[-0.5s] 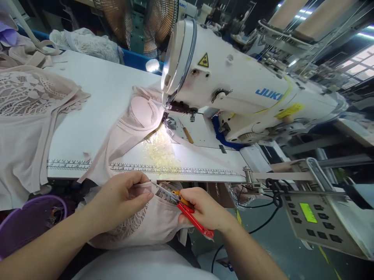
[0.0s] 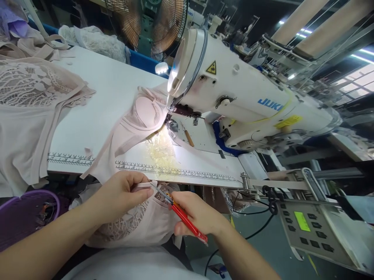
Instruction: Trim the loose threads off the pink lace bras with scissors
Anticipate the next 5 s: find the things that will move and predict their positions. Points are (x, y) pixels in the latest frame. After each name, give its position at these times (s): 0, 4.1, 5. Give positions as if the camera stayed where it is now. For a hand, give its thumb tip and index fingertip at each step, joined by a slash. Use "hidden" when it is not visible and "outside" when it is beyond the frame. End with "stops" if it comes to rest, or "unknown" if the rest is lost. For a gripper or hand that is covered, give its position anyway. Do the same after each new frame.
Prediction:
red and orange handled scissors: (175, 207) (188, 204) (187, 199)
right hand: (169, 236)/(182, 211) (177, 209)/(179, 205) (175, 204)/(180, 200)

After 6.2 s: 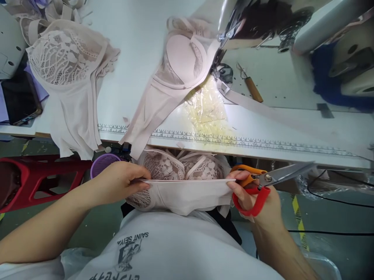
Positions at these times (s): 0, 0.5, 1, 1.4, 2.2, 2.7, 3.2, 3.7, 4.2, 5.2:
red and orange handled scissors: (261, 184) (256, 185) (254, 190) (257, 183) (232, 184) (226, 185) (223, 183) (224, 183) (223, 182) (267, 177)
pink lace bra: (181, 195) (178, 191) (214, 195) (224, 200) (222, 197) (216, 193) (212, 188) (204, 187) (205, 189) (208, 184)
left hand: (147, 183)/(146, 186) (149, 176)/(145, 181) (204, 191)/(208, 178) (223, 177)/(212, 182) (222, 169)/(217, 177) (212, 160)/(208, 167) (209, 157)/(206, 163) (203, 155)/(200, 160) (207, 158)/(204, 163) (208, 156)/(198, 162)
right hand: (230, 180)/(237, 181) (227, 179)/(237, 177) (231, 187)/(239, 181) (242, 184)/(245, 180) (226, 198)/(236, 191) (227, 193)/(233, 190) (231, 195)/(233, 190) (224, 194)/(241, 193) (219, 196)/(228, 186) (237, 197)/(262, 183)

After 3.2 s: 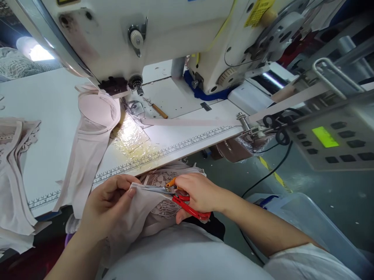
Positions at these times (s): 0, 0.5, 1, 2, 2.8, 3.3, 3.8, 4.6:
red and orange handled scissors: (175, 194) (175, 194) (173, 194) (186, 177) (178, 192) (172, 194) (171, 194) (174, 198)
pink lace bra: (142, 214) (139, 215) (140, 217) (143, 210) (134, 223) stops
left hand: (134, 187)/(131, 195) (132, 186)/(130, 193) (136, 187)/(134, 194) (134, 186)/(131, 194) (124, 194)/(121, 199) (125, 194)/(123, 197) (125, 192)/(123, 196) (127, 195)/(124, 200)
right hand: (184, 201)/(182, 196) (180, 203)/(186, 196) (174, 209)/(177, 195) (170, 207)/(187, 182) (168, 217)/(183, 193) (171, 210)/(171, 193) (177, 201)/(181, 197) (181, 204)/(182, 202)

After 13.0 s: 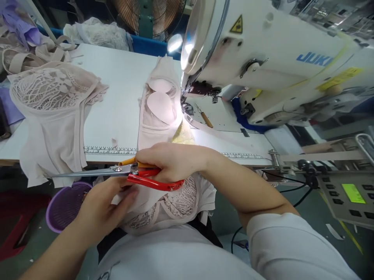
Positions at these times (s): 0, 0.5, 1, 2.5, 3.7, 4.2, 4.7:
red and orange handled scissors: (131, 171) (120, 171) (117, 169) (155, 204) (242, 173) (253, 182) (191, 187)
pink lace bra: (143, 202) (141, 203) (143, 204) (127, 219) (177, 201) (186, 204) hidden
left hand: (134, 191)/(138, 182) (134, 184)/(136, 177) (133, 183)/(135, 176) (124, 185)/(120, 197) (155, 189)/(152, 190) (168, 200)/(168, 203) unknown
right hand: (151, 179)/(155, 170) (144, 175)/(149, 168) (141, 174)/(145, 169) (145, 229)/(165, 212) (230, 180)/(236, 184) (227, 184)/(227, 174) (191, 194)/(198, 192)

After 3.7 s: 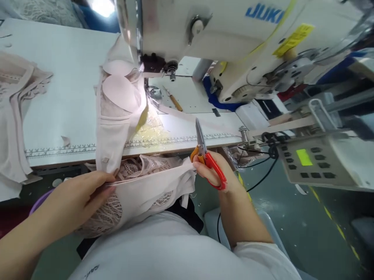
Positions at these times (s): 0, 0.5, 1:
red and orange handled scissors: (204, 156) (208, 164) (148, 179)
left hand: (115, 187)/(115, 188) (121, 198)/(126, 200) unknown
right hand: (193, 164)/(199, 168) (186, 170)/(186, 160) (149, 187)/(154, 183)

